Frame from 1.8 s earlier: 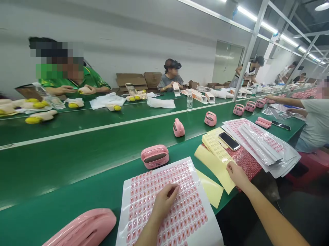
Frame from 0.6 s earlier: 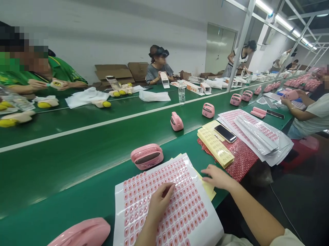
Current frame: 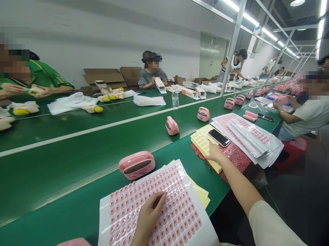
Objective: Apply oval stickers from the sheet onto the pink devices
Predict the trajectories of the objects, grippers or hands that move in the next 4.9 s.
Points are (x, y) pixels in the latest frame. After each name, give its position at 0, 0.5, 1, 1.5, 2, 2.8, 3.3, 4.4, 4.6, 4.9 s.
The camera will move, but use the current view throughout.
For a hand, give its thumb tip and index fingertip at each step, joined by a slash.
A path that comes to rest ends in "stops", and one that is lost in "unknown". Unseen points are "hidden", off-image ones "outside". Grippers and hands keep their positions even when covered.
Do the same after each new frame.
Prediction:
stack of yellow label sheets: (207, 150) (207, 150) (208, 150) (211, 152) (215, 149) (207, 144) (206, 144) (209, 149) stops
left hand: (167, 197)/(167, 196) (167, 196)/(167, 196) (166, 196)/(167, 196) (174, 198)/(175, 196) (221, 175)/(213, 158) (226, 168)/(227, 162) (225, 166)/(225, 164) (226, 168)/(229, 164) stops
right hand: (206, 158)/(210, 142) (201, 156)/(205, 143) (201, 146)/(201, 142) (201, 147)/(200, 145) (200, 145)/(200, 143) (190, 136)/(191, 135) (191, 138)/(193, 138) (210, 142)/(209, 144) (207, 141)/(207, 143) (208, 141)/(206, 143)

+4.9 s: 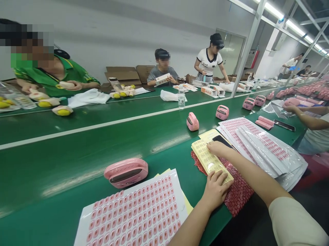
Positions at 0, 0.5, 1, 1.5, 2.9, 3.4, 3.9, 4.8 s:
pink handled device: (126, 172) (126, 172) (126, 172) (127, 167) hidden hidden outside outside
stack of yellow label sheets: (211, 162) (211, 162) (212, 172) stops
left hand: (229, 188)/(234, 182) (228, 187)/(233, 181) (207, 217)/(208, 201) outside/(178, 234) unknown
right hand: (211, 150)/(209, 151) (212, 149)/(211, 150) (188, 160)/(185, 158) (138, 157)/(131, 158) (217, 171)/(217, 172) (229, 170)/(232, 173) (233, 173)/(236, 175) outside

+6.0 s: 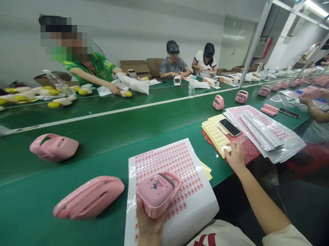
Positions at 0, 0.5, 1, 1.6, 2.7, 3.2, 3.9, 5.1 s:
pink handled device: (157, 193) (155, 197) (154, 207) (160, 196) (170, 196) (143, 206) (181, 215) (182, 212)
left hand: (140, 200)/(143, 182) (133, 206)/(145, 184) (129, 218)/(146, 191) (141, 207)/(157, 183) (158, 201)/(171, 179) (117, 223)/(136, 194) (186, 228)/(167, 199) (187, 226)/(167, 199)
right hand: (223, 150)/(222, 149) (185, 204)/(184, 204) (187, 209)/(180, 205) (179, 192)/(183, 196) (177, 184)/(181, 163) (185, 213)/(180, 209) (179, 204)/(180, 206) (184, 209)/(180, 206)

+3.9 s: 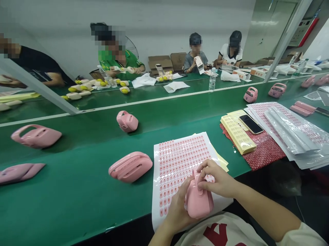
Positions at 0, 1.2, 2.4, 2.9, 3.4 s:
pink handled device: (198, 197) (200, 193) (186, 180) (179, 112) (177, 110)
left hand: (201, 210)/(188, 181) (201, 209)/(187, 180) (191, 214)/(185, 170) (183, 153)/(185, 152) (184, 153)/(187, 153)
right hand: (198, 187)/(199, 188) (203, 192)/(199, 188) (199, 164)/(204, 167) (188, 111)/(189, 113) (173, 103)/(177, 99)

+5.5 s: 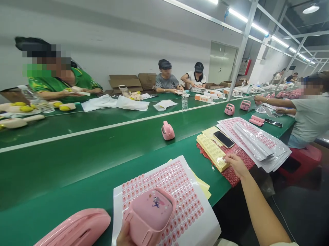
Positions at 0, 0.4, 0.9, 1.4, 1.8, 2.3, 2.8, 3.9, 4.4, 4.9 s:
pink handled device: (151, 215) (172, 199) (172, 198) (171, 197) (166, 203) (145, 221) (148, 217) (156, 214) (153, 217) (152, 223)
left hand: (129, 212)/(138, 200) (159, 196)/(160, 187) (161, 194)/(157, 189) (160, 194)/(156, 188) (144, 201)/(155, 189) (117, 235)/(127, 210) (119, 235)/(136, 207) (134, 241)/(154, 196) (131, 243)/(156, 196) outside/(146, 207)
right hand: (223, 157)/(225, 160) (173, 195)/(179, 195) (173, 194)/(177, 196) (175, 191)/(175, 196) (209, 168)/(208, 169) (223, 158)/(223, 160) outside/(175, 234) (166, 208)/(168, 215) (161, 221)/(164, 214) (176, 213)/(176, 192)

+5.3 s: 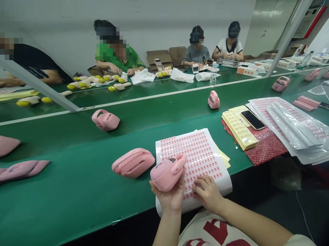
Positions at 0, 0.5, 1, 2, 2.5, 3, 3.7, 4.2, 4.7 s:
pink handled device: (168, 173) (194, 185) (198, 186) (197, 185) (198, 186) (198, 183) (188, 182) (183, 107) (187, 102)
left hand: (154, 183)/(166, 161) (195, 200)/(182, 172) (198, 197)/(189, 171) (198, 194)/(188, 171) (200, 195)/(190, 172) (199, 193)/(190, 172) (200, 192)/(180, 164) unknown
right hand: (194, 193)/(191, 192) (200, 168)/(202, 169) (198, 180)/(199, 183) (195, 187)/(192, 174) (197, 178)/(197, 180) (199, 173)/(194, 165) (197, 167)/(198, 168) (187, 108)/(188, 109) (181, 124)/(177, 115)

